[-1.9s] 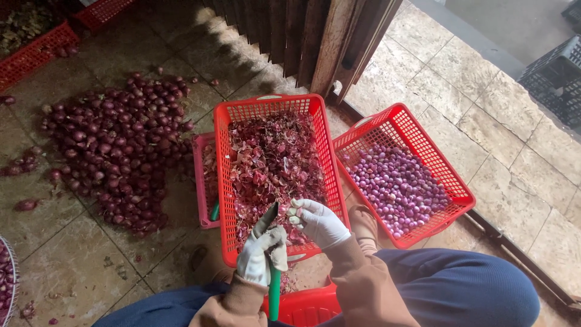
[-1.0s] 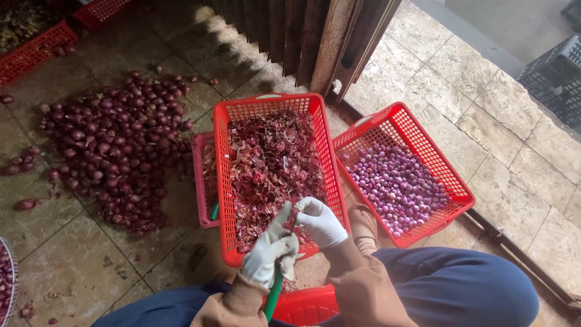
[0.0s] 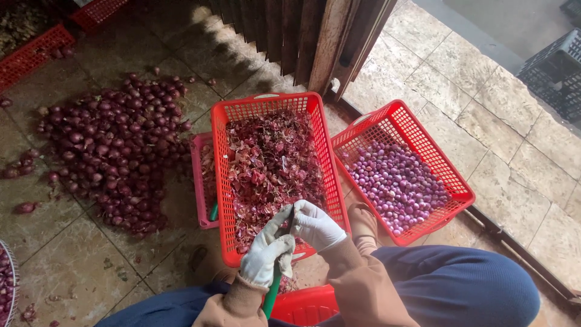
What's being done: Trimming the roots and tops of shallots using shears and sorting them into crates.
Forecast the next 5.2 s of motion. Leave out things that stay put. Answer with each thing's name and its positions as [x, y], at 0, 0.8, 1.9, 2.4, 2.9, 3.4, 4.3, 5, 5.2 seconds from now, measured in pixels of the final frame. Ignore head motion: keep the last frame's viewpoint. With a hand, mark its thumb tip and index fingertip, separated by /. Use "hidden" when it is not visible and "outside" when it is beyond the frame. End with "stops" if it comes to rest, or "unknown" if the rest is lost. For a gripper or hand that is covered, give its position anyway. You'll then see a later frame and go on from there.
small purple shallot: [295, 212] [299, 216] [296, 213] [297, 216] [296, 209] [297, 210] [294, 208] [336, 187] hidden
left hand: [292, 238]/[291, 207] [296, 245]/[297, 220] [290, 236]/[292, 212] [295, 243]/[298, 220] [289, 242]/[288, 204] [292, 238]/[294, 210] [293, 240]/[292, 208] [280, 227]/[280, 208] [277, 230]/[266, 198]
right hand: [296, 217]/[295, 210] [297, 222]/[298, 218] [291, 221]/[294, 214] [294, 223]/[289, 224] [300, 212]/[299, 208] [299, 216]/[297, 208] [300, 210]/[295, 205] [344, 188]/[339, 181] [309, 213]/[293, 203]

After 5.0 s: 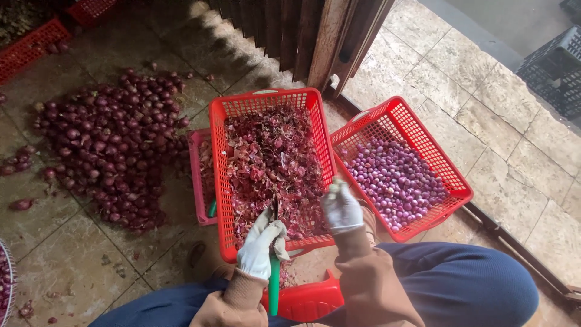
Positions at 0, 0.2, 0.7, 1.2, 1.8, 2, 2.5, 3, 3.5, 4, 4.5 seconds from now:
small purple shallot: hidden hidden [292, 223] [298, 202] [294, 201] [294, 202] [295, 207] [289, 210] [294, 205] stops
left hand: [279, 223]/[279, 204] [276, 226]/[265, 194] [264, 216]/[265, 198] [295, 231]/[292, 204] [295, 229]/[289, 198] [291, 226]/[289, 199] [291, 227]/[290, 210] [292, 226]/[288, 219] [286, 225]/[276, 194] [290, 226]/[291, 202] [290, 226]/[285, 198]
right hand: [343, 184]/[338, 177] [309, 209]/[292, 199] [299, 221]/[294, 216] [296, 212]/[294, 192] [299, 204]/[297, 197] [298, 205]/[295, 198] [294, 213]/[296, 205] [291, 216]/[287, 208] [295, 208]/[293, 202] [297, 203]/[294, 197] [301, 203]/[296, 197]

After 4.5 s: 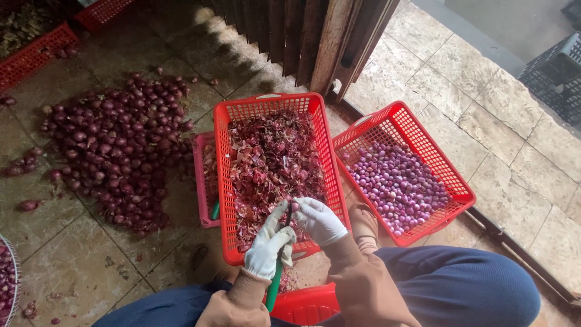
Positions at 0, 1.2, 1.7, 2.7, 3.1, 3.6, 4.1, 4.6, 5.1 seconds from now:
left hand: [290, 230]/[286, 201] [296, 235]/[296, 210] [299, 239]/[297, 207] [287, 231]/[287, 206] [290, 233]/[287, 201] [287, 232]/[285, 206] [292, 239]/[291, 205] [295, 237]/[293, 206] [279, 225]/[273, 199]

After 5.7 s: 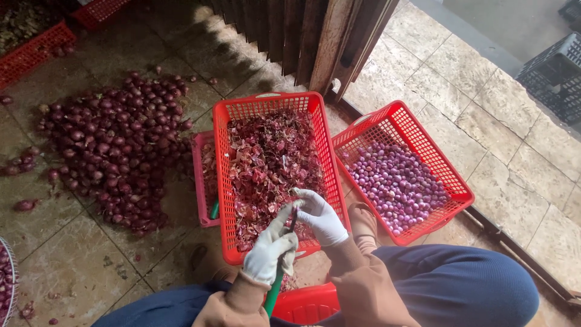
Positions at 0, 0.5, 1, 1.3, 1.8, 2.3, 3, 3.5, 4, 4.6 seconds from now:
left hand: [295, 237]/[292, 204] [297, 237]/[294, 203] [293, 234]/[291, 206] [282, 226]/[275, 198] [292, 233]/[290, 205] [298, 239]/[291, 203] [293, 234]/[291, 203] [291, 234]/[289, 204] [277, 225]/[268, 198] [280, 226]/[271, 199]
right hand: [296, 214]/[296, 194] [300, 213]/[298, 203] [297, 214]/[300, 204] [297, 214]/[294, 205] [299, 213]/[297, 204] [300, 214]/[295, 198] [298, 213]/[297, 202] [297, 213]/[296, 201] [344, 184]/[341, 168] [310, 211]/[303, 208]

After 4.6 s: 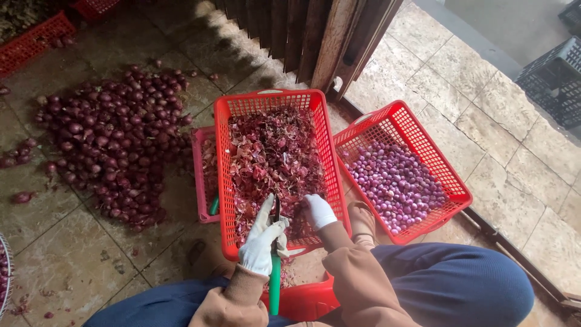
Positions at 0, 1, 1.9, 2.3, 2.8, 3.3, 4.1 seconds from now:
small purple shallot: [305, 205] [292, 208] stops
left hand: [282, 222]/[272, 196] [292, 225]/[289, 205] [292, 230]/[289, 198] [294, 231]/[290, 200] [297, 229]/[298, 203] [286, 223]/[286, 198] [292, 229]/[287, 198]
right hand: [310, 208]/[304, 205] [293, 212]/[294, 206] [299, 208]/[297, 201] [297, 209]/[298, 201] [300, 207]/[291, 197] [296, 209]/[287, 193] [299, 205]/[293, 200]

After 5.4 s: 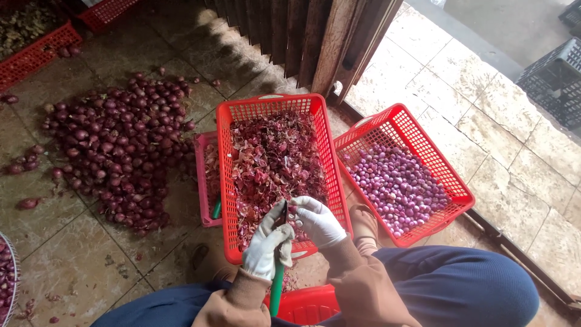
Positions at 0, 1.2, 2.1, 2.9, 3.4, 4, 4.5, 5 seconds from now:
small purple shallot: [291, 208] [301, 208] [296, 209] [298, 207] [309, 197] hidden hidden hidden
left hand: [288, 228]/[285, 201] [297, 240]/[298, 204] [289, 235]/[291, 205] [291, 235]/[292, 204] [281, 226]/[278, 198] [288, 231]/[278, 199] [295, 236]/[292, 205] [286, 232]/[284, 201]
right hand: [297, 212]/[294, 202] [300, 215]/[303, 206] [298, 214]/[295, 198] [300, 211]/[298, 202] [310, 201]/[307, 192] [305, 209]/[299, 190] [297, 213]/[297, 207] [303, 209]/[298, 203]

